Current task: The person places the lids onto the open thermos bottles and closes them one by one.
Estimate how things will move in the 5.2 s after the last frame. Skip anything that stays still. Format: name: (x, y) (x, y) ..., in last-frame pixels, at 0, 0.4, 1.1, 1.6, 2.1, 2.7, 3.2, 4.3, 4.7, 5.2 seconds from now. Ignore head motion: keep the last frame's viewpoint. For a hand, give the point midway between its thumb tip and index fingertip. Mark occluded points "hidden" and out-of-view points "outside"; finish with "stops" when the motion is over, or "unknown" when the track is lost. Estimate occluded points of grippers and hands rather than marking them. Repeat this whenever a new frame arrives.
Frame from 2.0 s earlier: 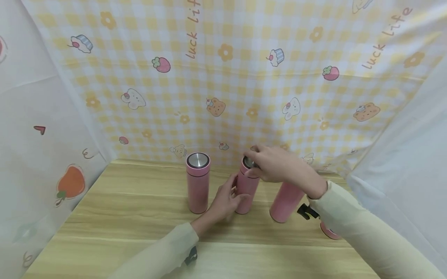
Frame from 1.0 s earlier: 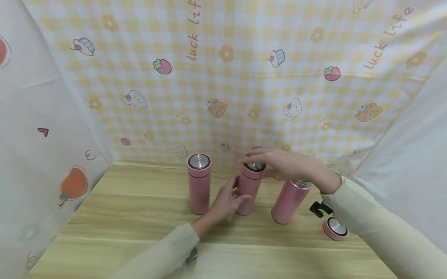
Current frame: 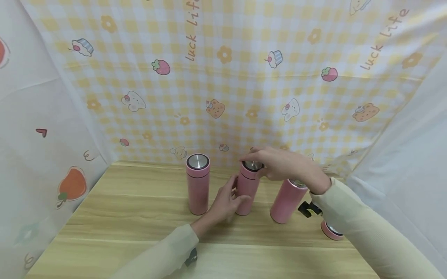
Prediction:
pink thermos lid with steel top: (332, 231) (332, 231) (332, 231) (332, 231) (332, 231) (332, 231) (332, 231) (330, 226) (330, 227) (336, 214)
left hand: (244, 184) (245, 185) (244, 184) (237, 192) (230, 209) (251, 228) (272, 213) (287, 194) stops
right hand: (246, 169) (246, 169) (246, 168) (251, 163) (287, 156) (324, 184) (325, 213) (326, 231) (326, 230) (330, 215)

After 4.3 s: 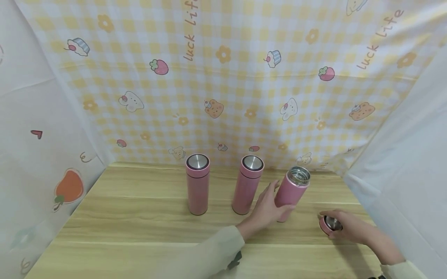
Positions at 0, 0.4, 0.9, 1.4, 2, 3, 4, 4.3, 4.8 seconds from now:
pink thermos lid with steel top: (330, 224) (331, 225) (337, 211) (337, 181) (320, 162) (301, 173) stops
right hand: (324, 228) (324, 227) (329, 213) (328, 183) (313, 165) (293, 177) (292, 176) (291, 175) (290, 172)

